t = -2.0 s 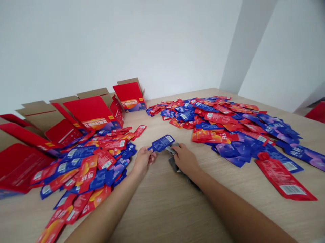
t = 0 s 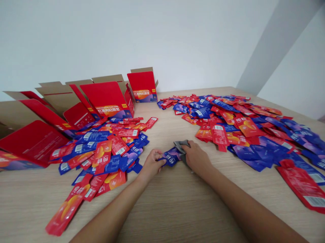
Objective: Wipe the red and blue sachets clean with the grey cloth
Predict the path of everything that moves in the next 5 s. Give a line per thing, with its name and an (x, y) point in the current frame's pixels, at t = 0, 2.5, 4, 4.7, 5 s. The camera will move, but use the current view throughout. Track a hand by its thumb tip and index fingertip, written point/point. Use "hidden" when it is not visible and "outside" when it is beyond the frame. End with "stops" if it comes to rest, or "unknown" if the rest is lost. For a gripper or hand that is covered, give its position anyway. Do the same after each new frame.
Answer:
grey cloth: (181, 148) hidden (169, 157) (188, 146) (188, 141)
red sachet: hidden (175, 151) (174, 153) (177, 146) (172, 144)
left hand: (167, 160)/(161, 154) (169, 147)/(166, 147) (170, 161)/(170, 154) (176, 157)/(177, 148) (164, 144)/(166, 148)

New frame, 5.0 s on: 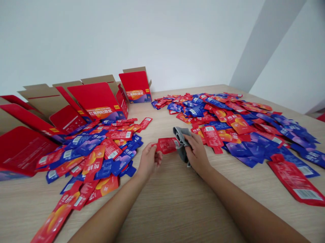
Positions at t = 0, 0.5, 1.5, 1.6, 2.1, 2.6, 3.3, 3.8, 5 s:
grey cloth: (182, 142) (180, 146) (183, 143) (186, 141) (188, 138) (201, 135) (172, 145) (170, 148) hidden
red sachet: (167, 145) (171, 150) (132, 131) (141, 133) stops
red sachet: (198, 134) (198, 134) (198, 134) (198, 134) hidden hidden (167, 154) (165, 157) (173, 153)
left hand: (158, 146)/(160, 150) (165, 151)/(162, 153) (130, 134)/(131, 137) (144, 138)/(144, 140) unknown
right hand: (187, 146)/(178, 136) (184, 148)/(176, 142) (190, 145)/(182, 139) (191, 143)/(184, 135) (194, 139)/(188, 131) (204, 134)/(202, 125) (180, 152)/(170, 143) (178, 153)/(170, 145) unknown

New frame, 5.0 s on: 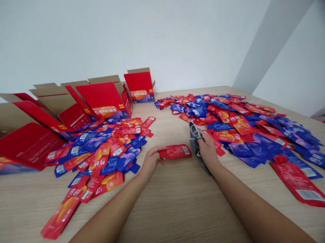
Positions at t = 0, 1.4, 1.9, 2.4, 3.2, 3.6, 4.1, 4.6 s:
grey cloth: hidden (183, 147) (203, 135) (199, 134) (187, 139) (188, 139) (188, 139) (169, 151)
red sachet: (176, 152) (160, 145) (98, 136) stops
red sachet: (215, 142) (215, 142) (215, 144) (214, 145) (172, 154) (175, 167) (179, 169) (177, 152)
left hand: (163, 156)/(166, 149) (159, 144)/(156, 144) (168, 144)/(165, 141) (201, 133)/(203, 133) (174, 155)/(177, 139) (171, 149)/(164, 152) (165, 168)/(165, 167) (172, 155)/(170, 158)

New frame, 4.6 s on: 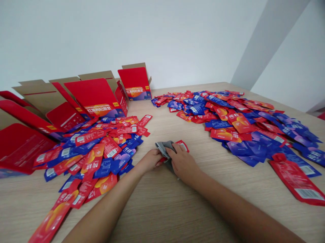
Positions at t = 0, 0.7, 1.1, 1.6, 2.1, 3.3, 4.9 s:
grey cloth: (166, 151) (171, 146) (187, 143) (175, 142) (185, 141) (184, 144) (166, 150)
red sachet: (174, 151) (167, 154) (171, 144) (168, 144) (171, 147) (141, 131) hidden
left hand: (169, 154)/(167, 157) (167, 153)/(164, 158) (163, 149)/(160, 146) (162, 148)/(160, 147) (162, 153)/(157, 148) (146, 135)/(144, 135) (166, 155)/(163, 159)
right hand: (173, 157)/(165, 148) (179, 151)/(171, 145) (194, 142)/(187, 136) (181, 148)/(172, 139) (189, 144)/(181, 138) (190, 144)/(181, 137) (173, 154)/(164, 148)

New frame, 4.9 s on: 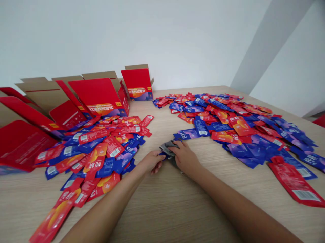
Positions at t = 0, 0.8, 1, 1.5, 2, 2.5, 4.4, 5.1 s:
grey cloth: (169, 151) (184, 145) (187, 145) (167, 154) (180, 144) (181, 145) (165, 154) (181, 145)
blue sachet: (165, 154) (172, 152) (172, 146) (175, 149) (170, 152) (171, 154) (120, 138) (120, 138)
blue sachet: (187, 134) (187, 134) (187, 134) (187, 134) (187, 134) (187, 134) hidden (173, 154)
left hand: (168, 156)/(165, 159) (168, 157)/(165, 161) (164, 153)/(165, 152) (166, 156)/(163, 149) (167, 156)/(161, 150) (167, 156)/(165, 154) unknown
right hand: (176, 155)/(167, 149) (187, 149)/(179, 143) (193, 145)/(186, 139) (177, 158)/(166, 149) (186, 150)/(177, 142) (188, 148)/(180, 143) (173, 160)/(164, 152) (187, 149)/(178, 144)

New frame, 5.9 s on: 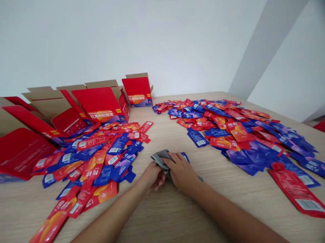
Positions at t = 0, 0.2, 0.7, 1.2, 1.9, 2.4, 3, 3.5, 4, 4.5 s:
grey cloth: (162, 160) (168, 158) (164, 159) (173, 152) (165, 158) (185, 149) (186, 150) (187, 149) (186, 151) (172, 155)
blue sachet: (166, 163) (165, 164) (159, 164) (166, 162) (158, 163) (169, 159) (168, 158) (169, 159) (167, 151) (165, 159)
right hand: (172, 166)/(162, 158) (176, 160)/(168, 154) (175, 163)/(166, 155) (182, 158)/(172, 150) (174, 165)/(164, 156) (190, 152)/(181, 144) (189, 153)/(182, 146) (190, 152)/(182, 145) (192, 150)/(184, 142) (180, 160)/(170, 153)

